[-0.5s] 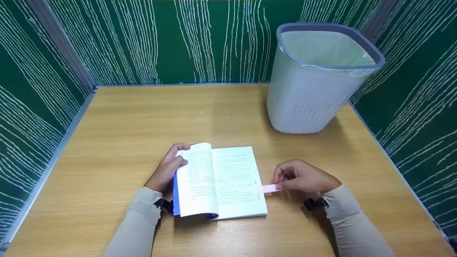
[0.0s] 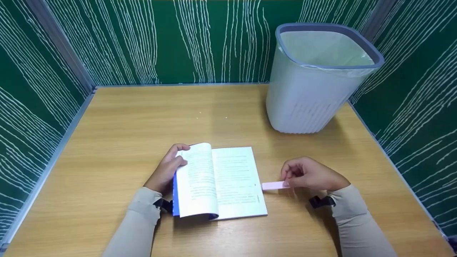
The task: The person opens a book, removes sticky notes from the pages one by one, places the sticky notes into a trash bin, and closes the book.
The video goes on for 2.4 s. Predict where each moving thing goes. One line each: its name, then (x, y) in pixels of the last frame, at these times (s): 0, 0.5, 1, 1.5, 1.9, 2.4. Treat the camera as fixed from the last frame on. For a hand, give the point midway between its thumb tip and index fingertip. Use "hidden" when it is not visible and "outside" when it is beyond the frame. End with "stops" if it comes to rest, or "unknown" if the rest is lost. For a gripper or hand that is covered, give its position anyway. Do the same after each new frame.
blue paperback book: (218, 182) (219, 182) (226, 181) (235, 184) (236, 186) (232, 193)
pink sticky note: (275, 186) (276, 170) (299, 118) (331, 50) (334, 38) (334, 31)
left hand: (197, 154) (200, 150) (204, 136) (230, 132) (255, 150) (247, 188)
right hand: (292, 181) (297, 166) (324, 122) (356, 59) (357, 41) (355, 31)

